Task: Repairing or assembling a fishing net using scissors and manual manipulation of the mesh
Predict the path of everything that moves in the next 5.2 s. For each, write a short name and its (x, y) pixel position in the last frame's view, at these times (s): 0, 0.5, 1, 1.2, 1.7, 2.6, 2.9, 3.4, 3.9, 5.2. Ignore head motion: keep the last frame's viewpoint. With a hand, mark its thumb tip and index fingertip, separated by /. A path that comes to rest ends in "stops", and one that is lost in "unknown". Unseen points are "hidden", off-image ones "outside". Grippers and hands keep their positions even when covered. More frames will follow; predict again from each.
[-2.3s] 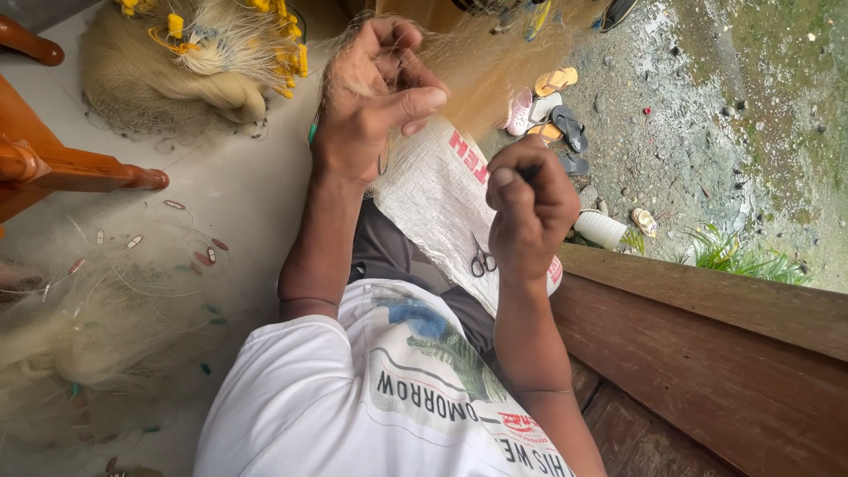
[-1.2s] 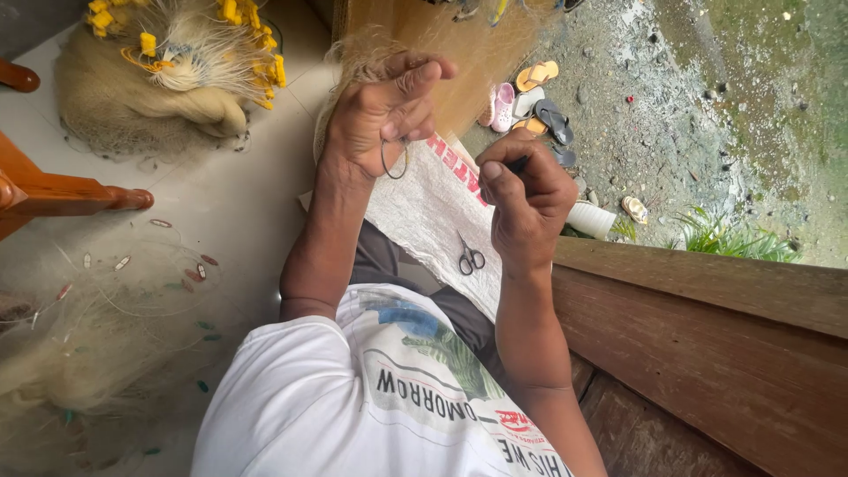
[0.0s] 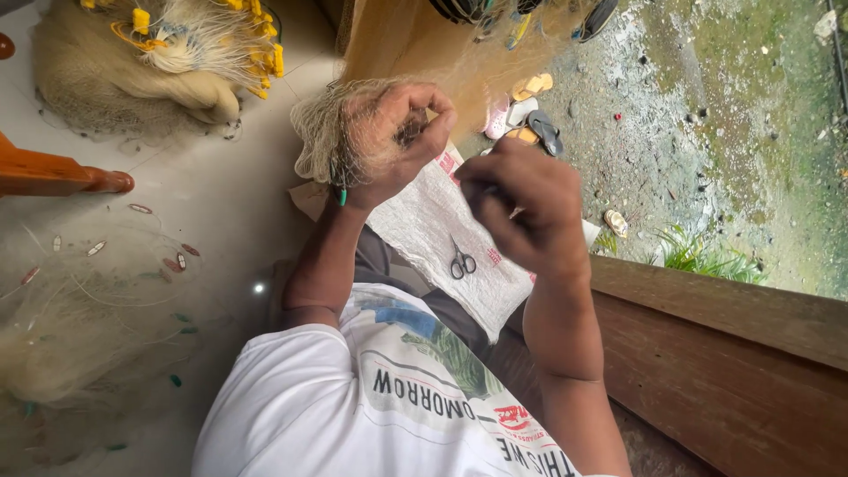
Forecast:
fine tan fishing net: (334, 126) (324, 119) (327, 89) (321, 88) (323, 124) (314, 89) (316, 79) (313, 91) (329, 91) (331, 86)
dark netting needle: (501, 199) (494, 197) (480, 160) (481, 172) (486, 133) (499, 33) (477, 58) (447, 90) (441, 96) (452, 94)
metal scissors with large loop handle: hidden hidden (386, 152) (377, 155) hidden hidden (373, 159) (379, 166) (387, 172) (386, 169)
left hand: (447, 110)/(447, 114) (443, 102)/(442, 100) (418, 79)/(378, 69) (415, 97)/(384, 69) (458, 129)/(425, 91) (416, 79)/(365, 53) (406, 79)/(368, 46) (414, 91)/(382, 53) (436, 100)/(404, 63) (430, 97)/(397, 57)
right hand: (484, 183)/(461, 185) (469, 169)/(458, 163) (459, 136)/(451, 137) (456, 145)/(451, 147) (425, 193)/(418, 173) (467, 46)/(462, 28) (492, 91)/(482, 62) (461, 88)/(451, 86) (441, 112)/(458, 74) (458, 102)/(453, 84)

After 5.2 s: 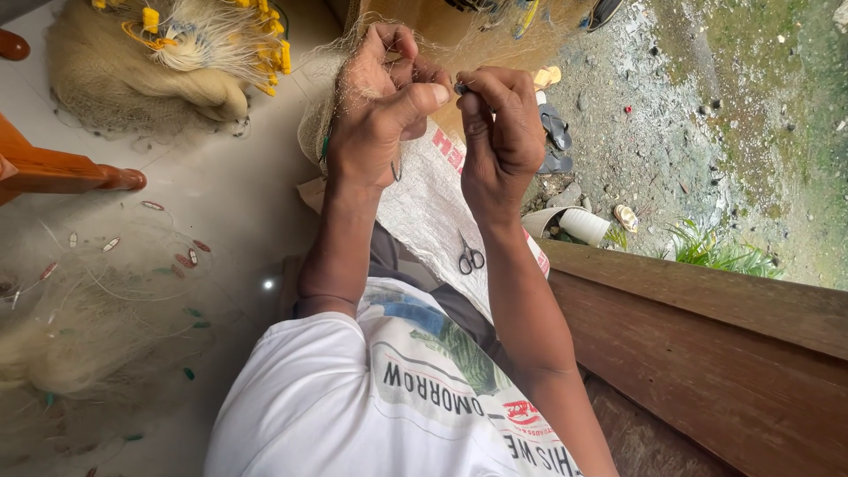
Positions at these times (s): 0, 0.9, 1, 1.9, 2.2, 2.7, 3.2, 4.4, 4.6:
fine tan fishing net: (342, 82) (336, 82) (337, 82) (337, 81) (342, 83) (354, 82) (341, 83) (371, 75) (363, 74)
dark netting needle: (462, 89) (470, 82) (470, 81) (555, 149) (553, 125) (534, 123) (554, 97) (519, 145) (517, 146)
left hand: (440, 92)/(407, 52) (439, 89)/(412, 50) (437, 90)/(410, 53) (449, 88)/(407, 39) (452, 95)/(407, 44) (450, 116)/(419, 61) (434, 107)/(400, 49) (457, 66)/(487, 79) (454, 77)/(458, 76)
right hand: (468, 97)/(464, 79) (484, 83)/(495, 85) (486, 84)/(495, 79) (564, 171)/(570, 154) (523, 112)/(533, 92) (501, 115)/(498, 124) (521, 86)/(514, 99) (487, 142)/(479, 147) (486, 143)/(478, 148)

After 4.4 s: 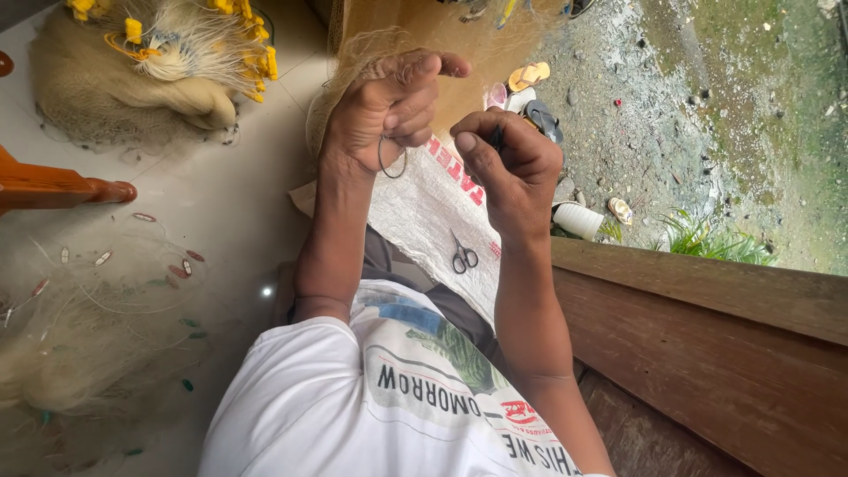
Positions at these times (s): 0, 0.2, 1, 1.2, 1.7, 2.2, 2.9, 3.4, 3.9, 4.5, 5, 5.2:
fine tan fishing net: (347, 73) (339, 71) (322, 94) (321, 91) (315, 91) (315, 91) (297, 98) (294, 99) (280, 99) (291, 86) (298, 80) (307, 79)
dark netting needle: (497, 136) (495, 138) (492, 86) (489, 87) (475, 109) (492, 98) (454, 164) (449, 175) (436, 186) (439, 151) (437, 156) (447, 158)
metal scissors with large loop handle: (392, 155) (389, 155) (377, 168) (375, 167) hidden hidden hidden hidden hidden hidden (351, 147) hidden
left hand: (432, 60)/(465, 72) (430, 71)/(435, 71) (422, 85)/(427, 83) (420, 87)/(424, 88) (419, 88)/(428, 91) (415, 106)/(421, 112) (406, 113)/(408, 115) (406, 123)/(403, 127) (393, 126)/(390, 130) (390, 69)/(396, 69) (376, 72)/(377, 72) (405, 80)/(385, 71)
right hand: (465, 135)/(458, 141) (464, 136)/(457, 141) (463, 74)/(459, 82) (462, 79)/(456, 85) (442, 111)/(438, 108) (462, 106)/(452, 109) (424, 147)/(417, 143) (422, 155)/(416, 153) (412, 164)/(407, 164) (410, 127)/(409, 122) (406, 132)/(403, 126) (418, 137)/(417, 128)

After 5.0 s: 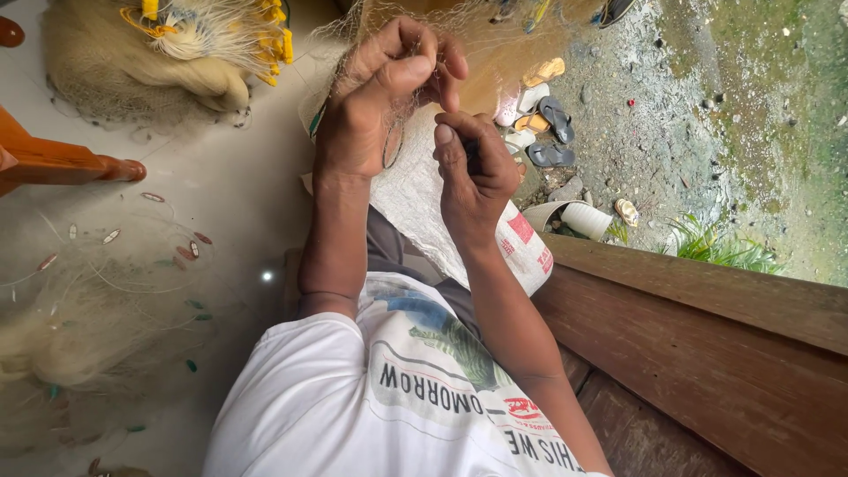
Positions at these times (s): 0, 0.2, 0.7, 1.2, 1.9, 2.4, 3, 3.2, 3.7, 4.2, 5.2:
fine tan fishing net: (344, 73) (354, 73) (358, 79) (371, 85) (406, 49) (398, 41) (416, 29) (412, 29) (421, 36) (422, 39) (387, 62)
dark netting needle: (472, 155) (483, 158) (561, 116) (514, 93) (483, 134) (459, 170) (496, 107) (506, 100) hidden hidden (526, 206)
metal scissors with large loop handle: (392, 143) hidden hidden hidden hidden hidden hidden hidden hidden (431, 132) hidden
left hand: (425, 69)/(424, 69) (453, 78)/(432, 68) (470, 96)/(453, 88) (488, 116)/(470, 107) (493, 123)/(490, 101) (477, 92)/(485, 65) (496, 80)/(490, 70) (500, 81)/(495, 70) (507, 98)/(512, 84) (509, 79)/(498, 77) (498, 92)/(468, 79)
right hand: (443, 129)/(439, 123) (456, 135)/(454, 126) (547, 126)/(575, 98) (516, 89)/(513, 82) (481, 144)/(471, 130) (460, 248)/(454, 221) (502, 92)/(499, 76) (515, 99)/(515, 84) (523, 151)/(519, 126) (509, 166)/(502, 146) (511, 242)/(513, 225)

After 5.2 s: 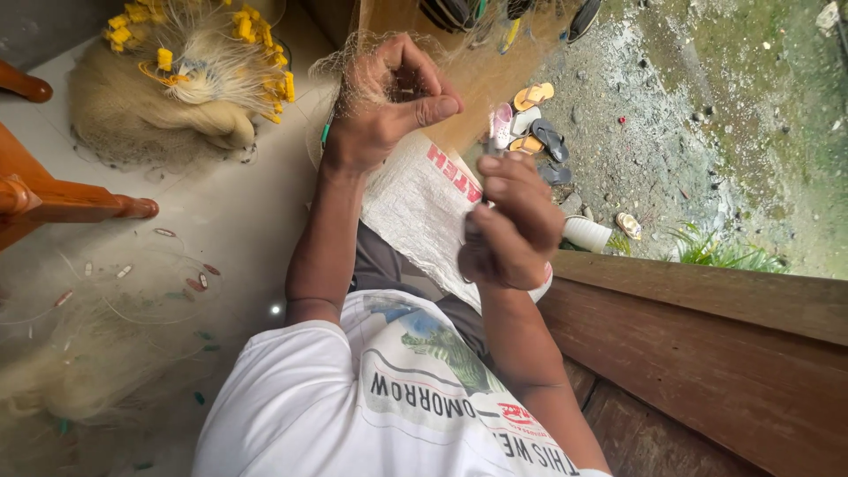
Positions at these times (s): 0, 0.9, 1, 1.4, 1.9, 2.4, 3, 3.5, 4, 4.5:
fine tan fishing net: (360, 80) (342, 75) (337, 72) (337, 67) (331, 73) (327, 75) (320, 82) (345, 78) (323, 92) (332, 81)
dark netting needle: (486, 193) (472, 131) (469, 133) (462, 141) hidden hidden hidden hidden hidden (490, 138)
left hand: (462, 100)/(433, 90) (433, 96)/(419, 77) (430, 95)/(413, 72) (435, 85)/(421, 70) (425, 91)/(408, 71) (419, 91)/(405, 77) (411, 95)/(391, 80) (432, 87)/(406, 81) (418, 80)/(408, 78) (416, 71)/(391, 72)
right hand: (475, 228)/(476, 212) (440, 121)/(442, 129) (442, 124)/(443, 133) (430, 117)/(429, 125) (422, 128)/(418, 135) (417, 139)/(411, 145) (419, 146)/(414, 154) (450, 136)/(446, 147) (508, 87)/(510, 102) (458, 128)/(455, 134)

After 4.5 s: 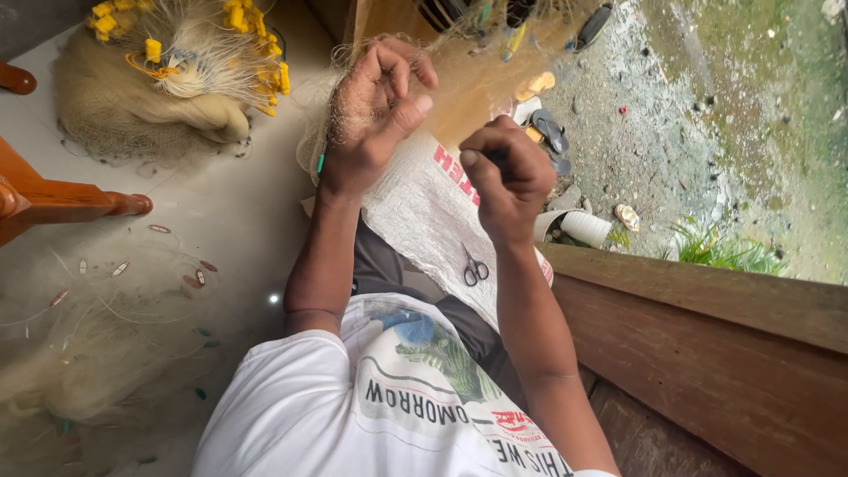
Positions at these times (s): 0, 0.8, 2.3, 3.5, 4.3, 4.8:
fine tan fishing net: (338, 109) (327, 120) (332, 99) (341, 117) (334, 97) (330, 85)
dark netting needle: (501, 162) (487, 174) (549, 142) (482, 80) (462, 122) (448, 125)
left hand: (426, 98)/(399, 98) (424, 120)/(386, 113) (426, 112)/(378, 99) (442, 124)/(392, 106) (436, 123)/(381, 90) (432, 134)/(386, 86)
right hand: (467, 151)/(464, 156) (452, 160)/(453, 167) (534, 154)/(552, 116) (478, 101)/(463, 68) (470, 120)/(467, 116) (464, 135)/(474, 85)

